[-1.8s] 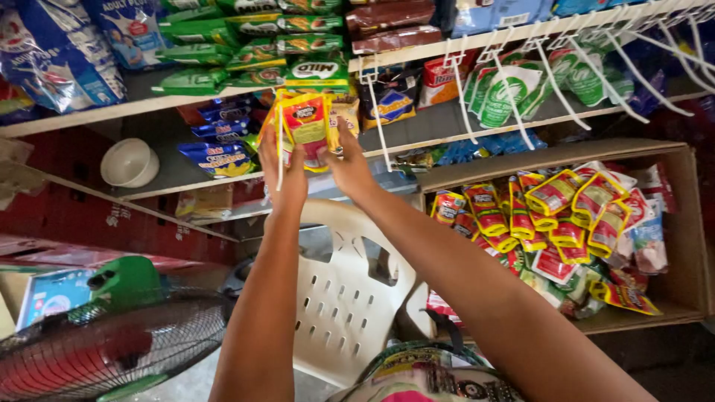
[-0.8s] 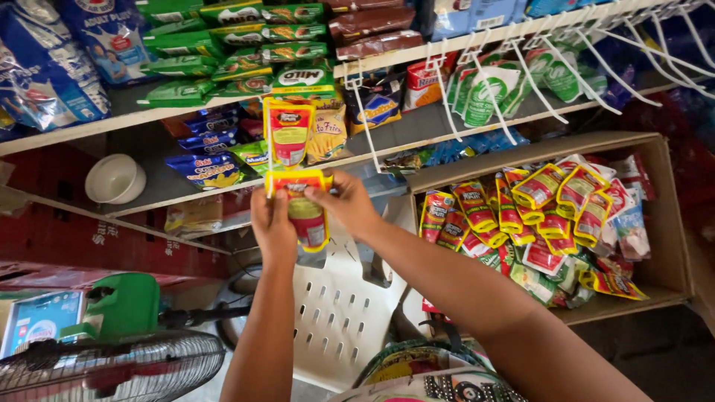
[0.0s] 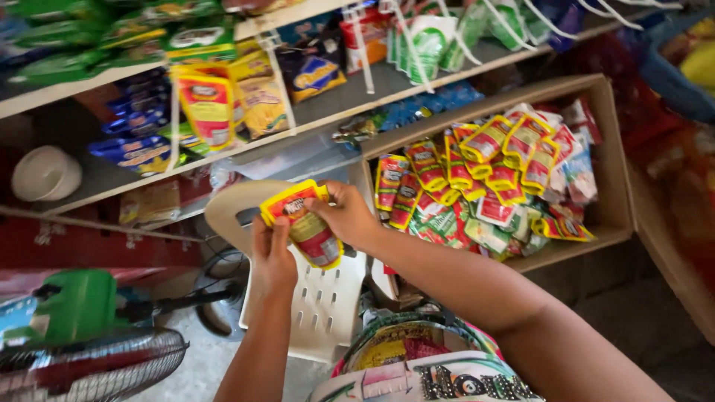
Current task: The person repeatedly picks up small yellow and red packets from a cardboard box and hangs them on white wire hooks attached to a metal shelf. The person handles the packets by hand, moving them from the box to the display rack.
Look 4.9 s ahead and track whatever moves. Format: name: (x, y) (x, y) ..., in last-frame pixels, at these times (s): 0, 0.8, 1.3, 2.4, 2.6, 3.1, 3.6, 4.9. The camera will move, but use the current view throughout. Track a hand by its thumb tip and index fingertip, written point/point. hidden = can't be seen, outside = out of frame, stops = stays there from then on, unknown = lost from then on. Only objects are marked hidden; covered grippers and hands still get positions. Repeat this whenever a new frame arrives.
bunch of yellow and red packets: (305, 223) (495, 173) (527, 138) (522, 131) stops
bunch of yellow and red packets: (208, 108) (208, 108) (208, 108) (208, 108) (208, 108) (213, 97) (210, 99) (227, 174)
left hand: (279, 219)/(279, 209) (499, 181)/(488, 180) (511, 164)/(523, 139) (378, 167)/(379, 162) (293, 168)/(293, 163) (168, 151)/(167, 139) (165, 153)/(171, 139) (163, 163)/(165, 128)
right hand: (306, 201)/(305, 202) (509, 172)/(539, 153) (508, 167)/(523, 143) (423, 173)/(418, 158) (343, 185)/(338, 170) (197, 108)/(238, 57) (205, 94)/(208, 76) (215, 158)/(221, 151)

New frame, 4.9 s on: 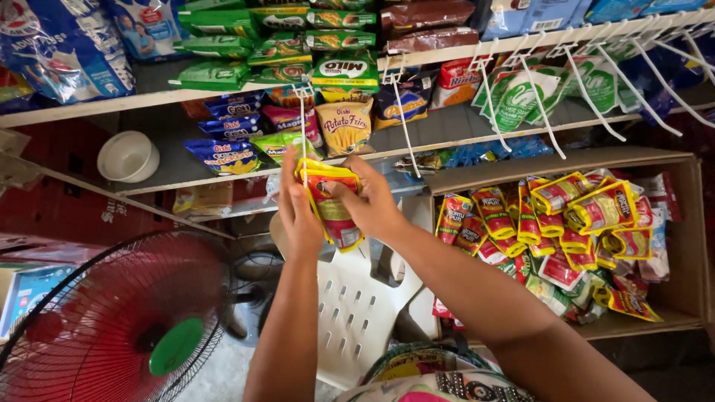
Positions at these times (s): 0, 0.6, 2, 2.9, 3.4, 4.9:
bunch of yellow and red packets: (333, 203) (339, 234) (635, 212) (642, 198) (648, 207) (648, 207)
white wire hook: (303, 134) (303, 134) (303, 134) (303, 134) (303, 134) (297, 112)
left hand: (293, 188)/(292, 151) (299, 191)/(296, 199) (643, 221)/(631, 212) (607, 223)/(626, 203) (512, 208)/(508, 205) (300, 148)/(296, 133)
right hand: (328, 186)/(335, 181) (331, 214)/(338, 209) (647, 218)/(663, 215) (631, 217)/(650, 200) (604, 190)/(607, 178) (362, 189)/(347, 192)

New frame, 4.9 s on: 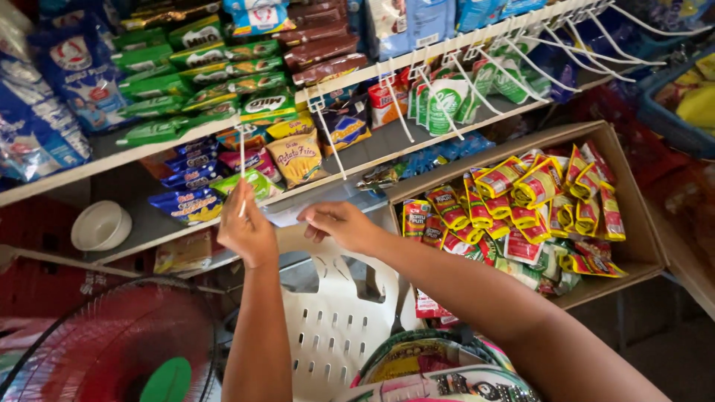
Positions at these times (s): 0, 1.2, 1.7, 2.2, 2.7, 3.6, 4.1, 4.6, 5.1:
white wire hook: (242, 162) (377, 232) (532, 223) (681, 167) (670, 135) outside (676, 5) (707, 5) (707, 5)
left hand: (246, 191)/(240, 179) (384, 274)/(389, 260) (550, 254)/(564, 236) (700, 174)/(708, 166) (684, 148)/(697, 138) outside (699, 18)/(695, 19) outside (538, 193)/(537, 191)
right hand: (310, 215)/(300, 221) (367, 242)/(377, 265) (516, 220)/(518, 237) (662, 156)/(650, 176) (652, 160)/(648, 169) outside (662, 9)/outside (669, 53)/(667, 39) (561, 177)/(555, 175)

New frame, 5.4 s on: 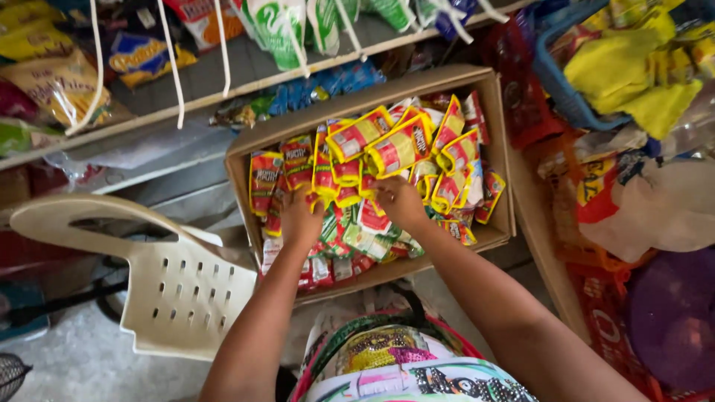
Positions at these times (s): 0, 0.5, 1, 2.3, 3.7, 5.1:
left hand: (319, 201)/(310, 188) (312, 216)/(296, 188) (311, 242)/(289, 229) (295, 251)/(262, 233) (337, 247)/(332, 219) unknown
right hand: (377, 194)/(375, 185) (366, 222)/(360, 210) (362, 252)/(350, 226) (359, 254)/(354, 232) (354, 187)/(343, 193) unknown

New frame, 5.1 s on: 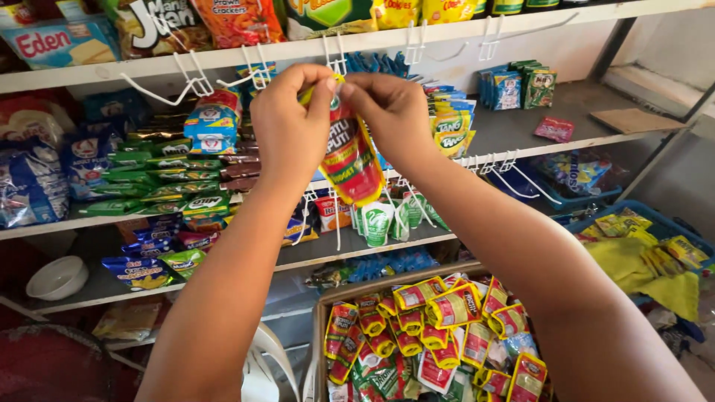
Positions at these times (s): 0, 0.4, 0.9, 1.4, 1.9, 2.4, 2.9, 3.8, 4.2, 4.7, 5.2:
red and yellow Datu Puti pouch: (346, 145) (330, 122) (331, 121) (329, 114) (336, 100) (338, 98) (334, 120) stops
red and yellow Datu Puti pouch: hidden hidden hidden hidden hidden hidden hidden hidden (443, 321) (432, 322) (431, 361)
left hand: (330, 79)/(325, 78) (318, 63)/(315, 64) (322, 61)/(319, 64) (325, 114)/(297, 74) (332, 107)/(308, 69) (338, 117)/(305, 75) (384, 202)/(388, 192) (446, 330)/(451, 317) (433, 328)/(448, 303) (430, 346)/(419, 327) (409, 361)/(422, 363)
right hand: (345, 91)/(340, 90) (334, 69)/(330, 65) (336, 64)/(334, 66) (342, 72)/(341, 76) (346, 60)/(349, 68) (350, 72)/(357, 76) (393, 177)/(391, 164) (468, 346)/(464, 344) (473, 361)/(470, 361) (456, 356)/(451, 358) (450, 326)/(439, 331)

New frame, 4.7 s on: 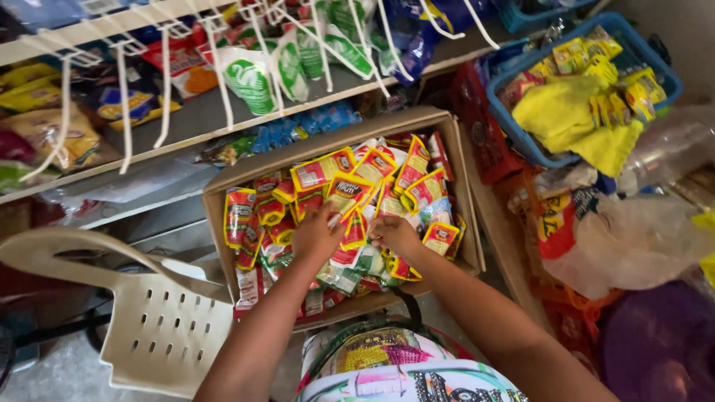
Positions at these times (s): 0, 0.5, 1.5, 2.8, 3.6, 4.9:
red and yellow Datu Puti pouch: (345, 199) (341, 241) (279, 256) outside outside outside
left hand: (341, 225)/(332, 205) (316, 245)/(332, 243) (246, 253)/(246, 243) unknown
right hand: (374, 225)/(370, 226) (363, 204)/(354, 207) (282, 226)/(279, 218) unknown

